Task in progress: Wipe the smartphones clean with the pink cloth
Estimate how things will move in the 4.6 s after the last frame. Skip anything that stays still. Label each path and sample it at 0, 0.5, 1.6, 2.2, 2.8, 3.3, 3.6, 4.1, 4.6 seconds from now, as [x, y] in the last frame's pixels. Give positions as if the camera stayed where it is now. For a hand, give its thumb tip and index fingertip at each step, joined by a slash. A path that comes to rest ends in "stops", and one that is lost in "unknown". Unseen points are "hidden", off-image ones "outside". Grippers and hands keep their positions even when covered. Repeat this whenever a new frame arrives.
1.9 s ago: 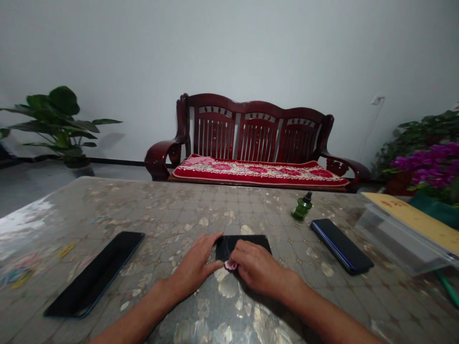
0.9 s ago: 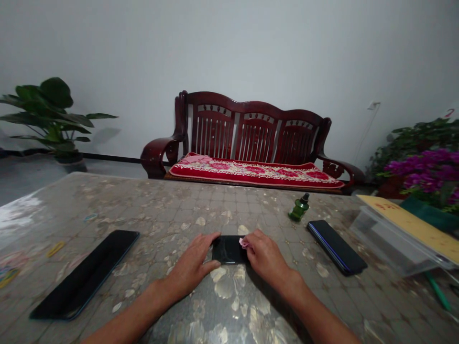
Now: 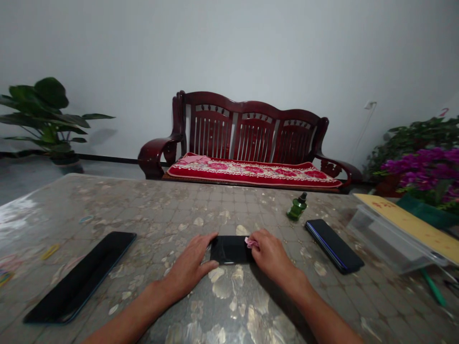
black smartphone with silver edge: [237, 249] [237, 250] [239, 249] [237, 250] [236, 247] [238, 237] [236, 236] [236, 228] [242, 226]
small pink cloth: [251, 243] [243, 243] [217, 256] [248, 249] [258, 239] [263, 221] [260, 219] [247, 223] [269, 217]
left hand: [212, 261]/[218, 236] [213, 261]/[218, 236] [214, 262]/[215, 226] [213, 260]/[218, 234] [218, 259]/[224, 243] [221, 241]/[219, 242] [220, 239]/[219, 240] [222, 233]/[219, 236] [224, 232]/[224, 234]
right hand: [257, 245]/[250, 246] [250, 246]/[243, 246] [227, 257]/[218, 259] [256, 250]/[247, 252] [263, 241]/[256, 243] [263, 221]/[260, 224] [261, 220]/[256, 221] [254, 228]/[245, 228] [268, 220]/[263, 222]

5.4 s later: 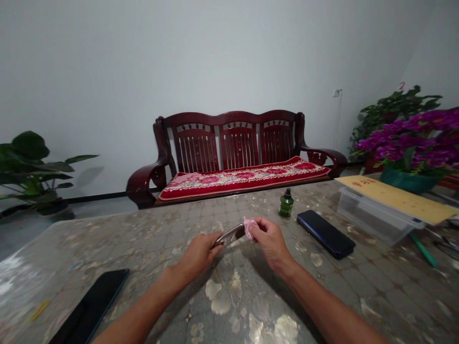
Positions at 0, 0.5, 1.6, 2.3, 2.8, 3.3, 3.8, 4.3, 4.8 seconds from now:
black smartphone with silver edge: [228, 237] [218, 248] [217, 253] [232, 270] [232, 278] [229, 281] [226, 280] [231, 276] [233, 277]
small pink cloth: [250, 227] [226, 240] [229, 237] hidden hidden hidden hidden [244, 260] [245, 267]
left hand: [222, 247]/[223, 250] [219, 260]/[231, 238] [225, 261]/[232, 240] [234, 284]/[246, 246] [220, 310]/[228, 251] [212, 290]/[221, 253] [211, 289]/[220, 252] [217, 278]/[220, 244] [222, 292]/[221, 257]
right hand: [247, 225]/[246, 228] [227, 241]/[224, 238] [237, 244]/[224, 245] [240, 275]/[240, 279] [244, 296]/[249, 299] [244, 307]/[248, 311] [242, 309]/[241, 308] [239, 265]/[234, 263] [240, 270]/[236, 265]

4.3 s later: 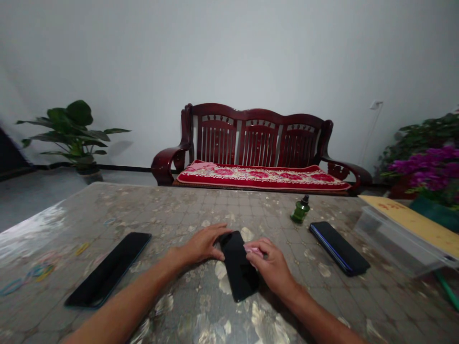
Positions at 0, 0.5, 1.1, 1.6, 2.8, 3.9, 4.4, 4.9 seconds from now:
black smartphone with silver edge: [238, 264] [240, 265] [240, 264] [240, 260] [243, 252] stops
small pink cloth: [255, 251] [254, 258] [243, 258] [241, 259] [243, 239] [240, 238] [244, 231] [245, 231]
left hand: [226, 262]/[231, 232] [229, 275]/[231, 245] [231, 303]/[232, 252] [223, 295]/[233, 251] [227, 283]/[237, 250] [226, 278]/[239, 263] [226, 276]/[240, 266] [235, 274]/[241, 270]
right hand: [249, 255]/[244, 252] [250, 260]/[245, 255] [249, 257]/[240, 262] [250, 258]/[240, 264] [251, 239]/[242, 243] [247, 236]/[240, 240] [249, 233]/[244, 236] [249, 231]/[244, 235]

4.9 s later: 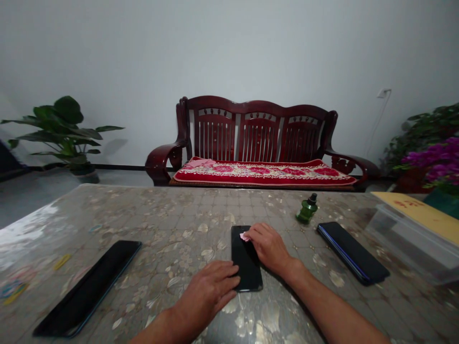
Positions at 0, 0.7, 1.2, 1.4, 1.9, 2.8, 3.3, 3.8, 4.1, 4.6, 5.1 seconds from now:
small pink cloth: [245, 236] [243, 240] [241, 242] [242, 241] [240, 249] [242, 245] [241, 247] [240, 251] [242, 241] [238, 245] [244, 231]
right hand: [250, 236]/[245, 240] [248, 240]/[242, 244] [247, 242]/[240, 244] [248, 242]/[240, 244] [246, 249]/[239, 251] [249, 246]/[241, 248] [248, 246]/[242, 250] [248, 248]/[241, 252] [247, 241]/[241, 246] [246, 242]/[240, 248] [249, 231]/[244, 236]

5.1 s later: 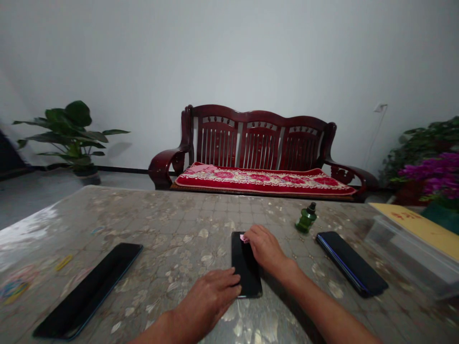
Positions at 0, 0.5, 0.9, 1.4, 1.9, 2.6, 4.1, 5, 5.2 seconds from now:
black smartphone with silver edge: [245, 264] [246, 264] [245, 264] [246, 264] [246, 264] [246, 264] [243, 263] [232, 266] [227, 264]
small pink cloth: [245, 238] [240, 233] [241, 235] [241, 250] [242, 251] [243, 249] [243, 263] [253, 259] [248, 259]
left hand: [233, 297]/[243, 294] [234, 298]/[244, 295] [237, 297]/[243, 295] [236, 296]/[243, 295] [234, 297]/[242, 295] [237, 301]/[242, 295] [214, 259]/[237, 242] [209, 263]/[232, 242] [204, 268]/[222, 244]
right hand: [249, 238]/[244, 243] [244, 235]/[240, 241] [247, 237]/[240, 243] [248, 249]/[242, 255] [248, 250]/[241, 255] [250, 248]/[244, 254] [251, 266]/[242, 270] [257, 260]/[251, 265] [256, 260]/[249, 264]

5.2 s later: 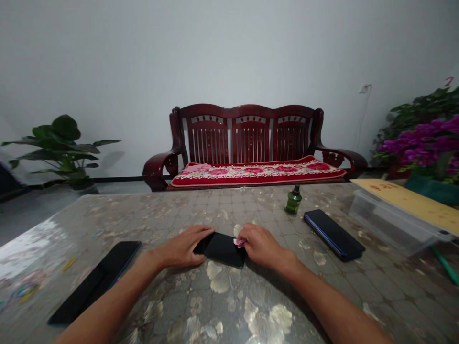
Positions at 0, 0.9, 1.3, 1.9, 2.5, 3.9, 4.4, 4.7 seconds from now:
black smartphone with silver edge: [221, 248] [230, 243] [232, 242] [231, 242] [230, 242] [235, 244] stops
small pink cloth: [239, 242] [246, 248] [250, 240] [241, 244] [241, 243] [249, 239] [248, 239] [251, 234]
left hand: [199, 255]/[215, 232] [222, 258]/[224, 232] [216, 259]/[220, 234] [219, 256]/[221, 231] [217, 255]/[221, 232] [218, 261]/[220, 232] stops
right hand: [246, 241]/[240, 246] [248, 251]/[246, 251] [254, 242]/[249, 243] [250, 246]/[242, 247] [251, 247]/[242, 248] [254, 240]/[249, 243] [253, 239]/[248, 242] [255, 235]/[251, 239]

